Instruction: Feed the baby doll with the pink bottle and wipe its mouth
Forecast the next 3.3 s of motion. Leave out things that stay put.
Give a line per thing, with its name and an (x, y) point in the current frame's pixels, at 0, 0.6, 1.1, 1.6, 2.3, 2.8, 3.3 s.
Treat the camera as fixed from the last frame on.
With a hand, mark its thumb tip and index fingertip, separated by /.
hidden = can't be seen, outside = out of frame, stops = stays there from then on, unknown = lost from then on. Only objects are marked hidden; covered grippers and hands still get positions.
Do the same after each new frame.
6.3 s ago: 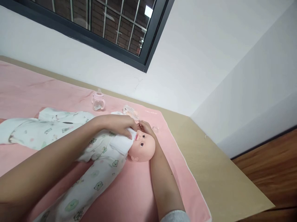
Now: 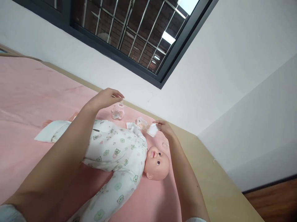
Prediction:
white folded wipe: (153, 130) (146, 123) stops
pink baby bottle: (118, 110) (118, 110) (118, 110) (118, 110) (118, 111) (119, 112) (139, 111)
left hand: (123, 99)/(123, 99) (123, 97)/(124, 98) (123, 99)/(123, 99) (121, 100)/(120, 93) (121, 113)/(117, 103) (125, 113)/(121, 108) (142, 115)/(140, 100)
right hand: (157, 124)/(154, 122) (152, 125)/(150, 121) (161, 126)/(159, 124) (163, 141)/(169, 137) (165, 146)/(170, 141) (165, 144)/(171, 141) unknown

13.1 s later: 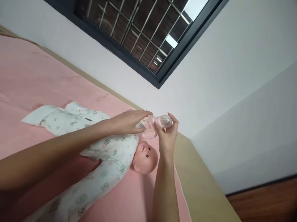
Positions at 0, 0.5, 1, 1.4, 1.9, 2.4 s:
pink baby bottle: (151, 125) (144, 124) (143, 125) (142, 127) (140, 126) (132, 110)
clear bottle cap: (166, 121) (155, 123) (154, 126) (153, 128) (153, 127) (161, 135)
left hand: (145, 128)/(153, 116) (141, 129)/(149, 121) (138, 130)/(147, 124) (136, 131)/(144, 128) (133, 129)/(144, 126) (129, 114)/(134, 106)
right hand: (157, 120)/(168, 113) (148, 122)/(157, 117) (146, 126)/(154, 120) (143, 131)/(150, 122) (145, 128)/(150, 121) (160, 138)/(165, 132)

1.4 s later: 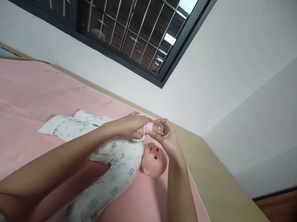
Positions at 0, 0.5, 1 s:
pink baby bottle: (147, 128) (144, 128) (135, 113)
clear bottle cap: (158, 128) (157, 127) (169, 135)
left hand: (141, 133)/(149, 129) (138, 131)/(149, 126) (133, 116)/(137, 108)
right hand: (148, 131)/(154, 122) (149, 129)/(154, 121) (168, 138)/(172, 132)

